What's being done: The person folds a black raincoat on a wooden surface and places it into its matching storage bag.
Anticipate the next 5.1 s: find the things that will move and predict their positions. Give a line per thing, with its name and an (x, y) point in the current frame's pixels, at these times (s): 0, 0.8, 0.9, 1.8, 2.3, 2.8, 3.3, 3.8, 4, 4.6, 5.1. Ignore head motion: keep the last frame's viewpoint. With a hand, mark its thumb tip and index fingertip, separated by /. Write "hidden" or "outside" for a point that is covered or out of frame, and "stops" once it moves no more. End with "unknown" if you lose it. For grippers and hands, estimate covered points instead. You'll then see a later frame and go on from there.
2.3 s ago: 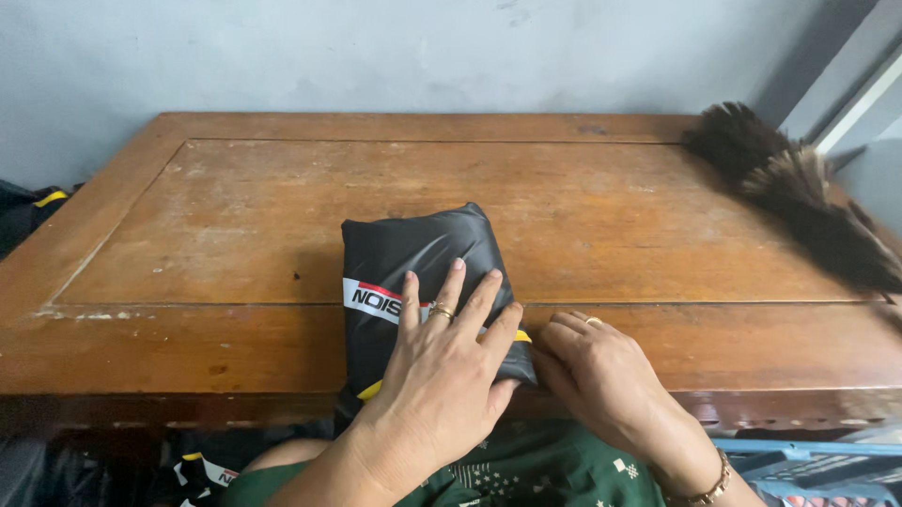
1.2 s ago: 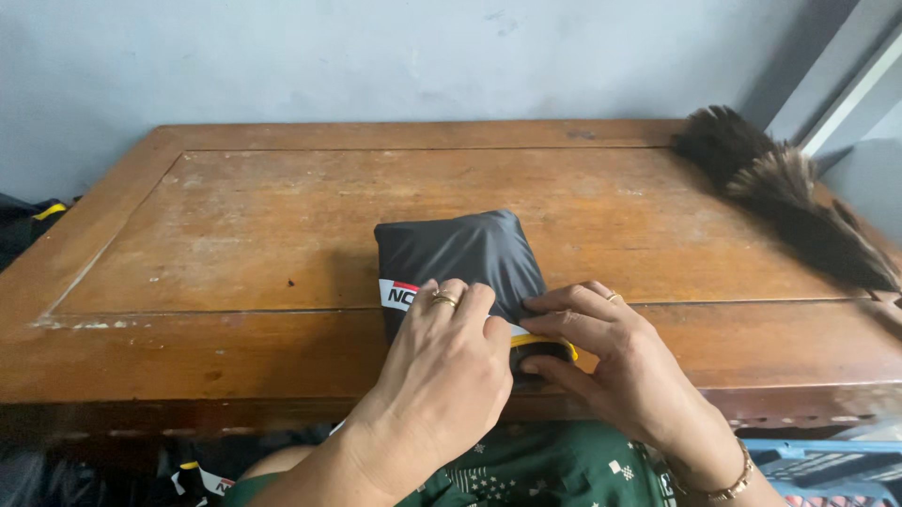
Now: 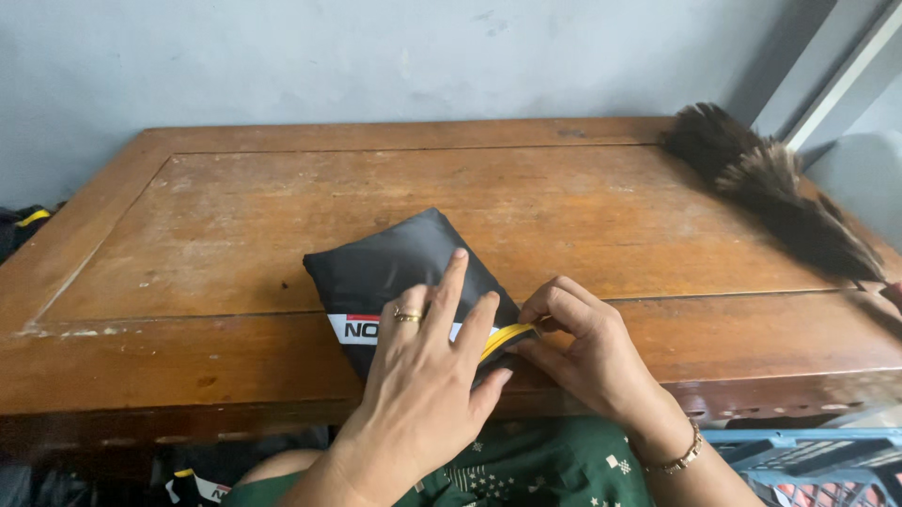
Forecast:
black storage pouch with yellow zipper: (411, 296) (395, 301) (396, 302) (420, 294) (430, 288) (426, 285) (420, 284) stops
left hand: (503, 381)/(491, 306) (490, 396)/(488, 329) (495, 390)/(489, 337) (506, 358)/(495, 306) (496, 362)/(504, 296) (456, 353)/(459, 349) (444, 353)/(450, 371) (431, 367)/(438, 368) (445, 375)/(437, 386) (431, 379)/(428, 389) (386, 386)/(359, 387)
right hand: (514, 347)/(527, 339) (502, 371)/(524, 379) (502, 377)/(529, 389) (531, 376)/(563, 395) (529, 372)/(555, 338) (483, 355)/(484, 317) (501, 340)/(499, 356) (466, 364)/(454, 330) (466, 345)/(470, 356) (471, 349)/(470, 347) (416, 371)/(372, 305)

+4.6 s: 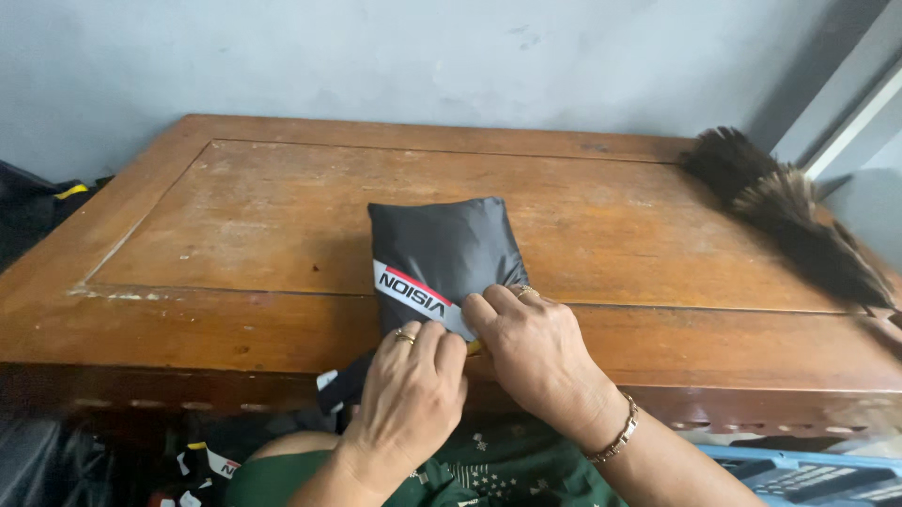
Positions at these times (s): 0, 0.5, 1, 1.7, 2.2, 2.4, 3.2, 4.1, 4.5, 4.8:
black storage pouch with yellow zipper: (448, 279) (446, 276) (442, 277) (442, 279) (441, 280) (434, 285) (428, 283) (421, 321) (456, 332) (532, 366)
left hand: (454, 366)/(451, 374) (407, 372)/(382, 370) (412, 376)/(384, 345) (418, 389)/(375, 360) (410, 384)/(412, 360) (395, 392)/(406, 375) (413, 384)/(406, 400) (493, 418)/(496, 412) (512, 420)/(499, 392) (496, 396)/(455, 250)
right hand: (491, 342)/(491, 339) (438, 358)/(404, 291) (435, 362)/(394, 300) (438, 380)/(410, 303) (437, 344)/(411, 307) (436, 327)/(404, 303) (450, 345)/(411, 332) (514, 357)/(484, 372) (539, 339)/(547, 355) (607, 319)/(571, 308)

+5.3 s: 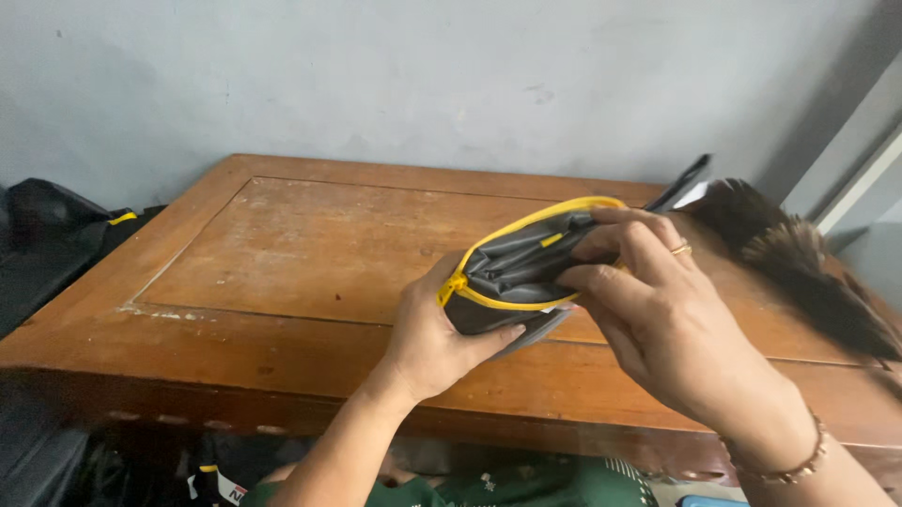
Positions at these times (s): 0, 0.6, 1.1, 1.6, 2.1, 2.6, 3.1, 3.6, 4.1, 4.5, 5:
folded black raincoat: (524, 261) (537, 236) (538, 235) (545, 229) (554, 233) (528, 244) (532, 248) (544, 254) (571, 223) (570, 229) (562, 223)
left hand: (524, 328)/(500, 262) (500, 323)/(495, 263) (516, 325)/(487, 258) (501, 312)/(494, 252) (504, 311)/(499, 264) (514, 288)/(499, 258) (539, 333)/(509, 264) (541, 316)/(531, 285) (511, 314)/(514, 291) (527, 313)/(521, 280) (512, 304)/(511, 268)
right hand: (581, 298)/(565, 277) (492, 318)/(483, 275) (480, 308)/(457, 307) (500, 308)/(476, 274) (493, 301)/(473, 301) (546, 311)/(530, 279) (528, 298)/(522, 298) (546, 301)/(535, 308) (494, 310)/(484, 298) (503, 303)/(490, 297) (503, 287)/(489, 286)

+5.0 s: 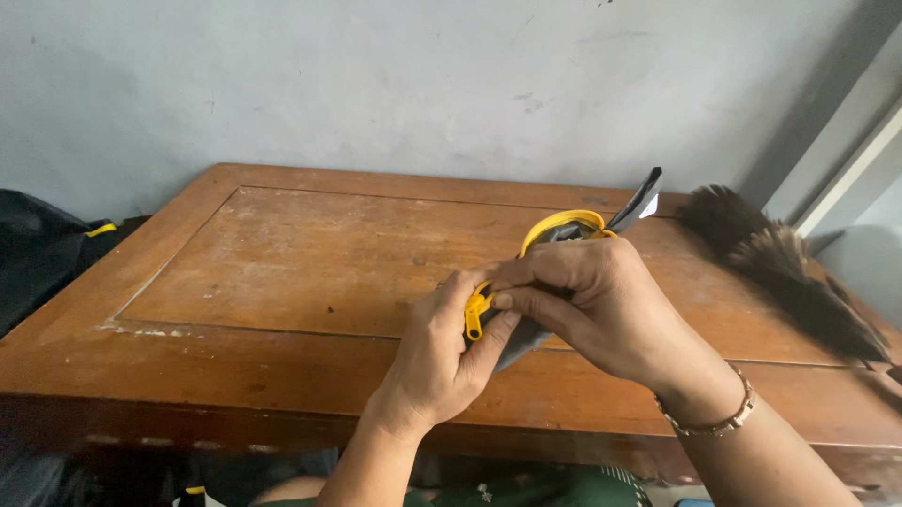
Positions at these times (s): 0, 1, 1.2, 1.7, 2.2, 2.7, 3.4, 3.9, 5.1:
folded black raincoat: (560, 237) (554, 253) (559, 246) (547, 242) (552, 254) (554, 252) (560, 253) (566, 255) (563, 238)
left hand: (512, 319)/(509, 282) (511, 322)/(517, 289) (518, 324)/(520, 299) (507, 317)/(516, 284) (497, 326)/(510, 288) (501, 312)/(503, 282) (498, 327)/(494, 310) (508, 331)/(505, 288) (504, 316)/(512, 284)
right hand: (503, 302)/(488, 301) (537, 321)/(526, 318) (545, 323)/(544, 322) (521, 319)/(524, 301) (478, 345)/(487, 336) (524, 358)/(452, 330) (523, 340)/(475, 337) (538, 363)/(493, 355) (508, 298)/(556, 323)

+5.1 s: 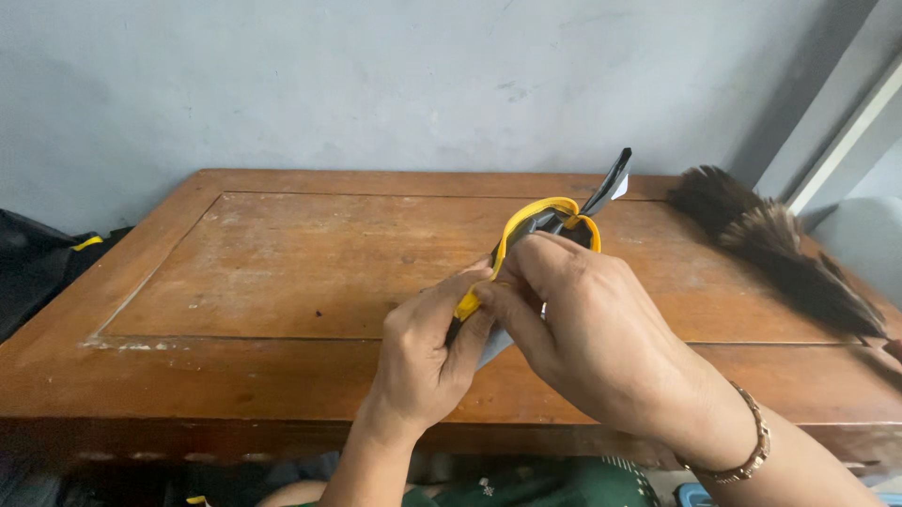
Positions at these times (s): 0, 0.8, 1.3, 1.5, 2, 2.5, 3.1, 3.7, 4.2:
black storage pouch with yellow zipper: (521, 287) (532, 303) (509, 322) (494, 313) (500, 330) (505, 374) (502, 365) (498, 373) (497, 362)
left hand: (487, 313)/(494, 279) (499, 319)/(498, 287) (466, 317)/(475, 290) (436, 299)/(445, 276) (410, 238)/(398, 241) (526, 302)/(491, 270) (558, 378)/(510, 315) (525, 386)/(510, 322) (516, 402)/(511, 325)
right hand: (490, 293)/(541, 317) (550, 267)/(570, 273) (598, 220)/(615, 230) (598, 207)/(610, 222) (547, 226)/(556, 219) (508, 336)/(512, 272) (519, 394)/(514, 321) (528, 381)/(520, 314) (487, 396)/(503, 309)

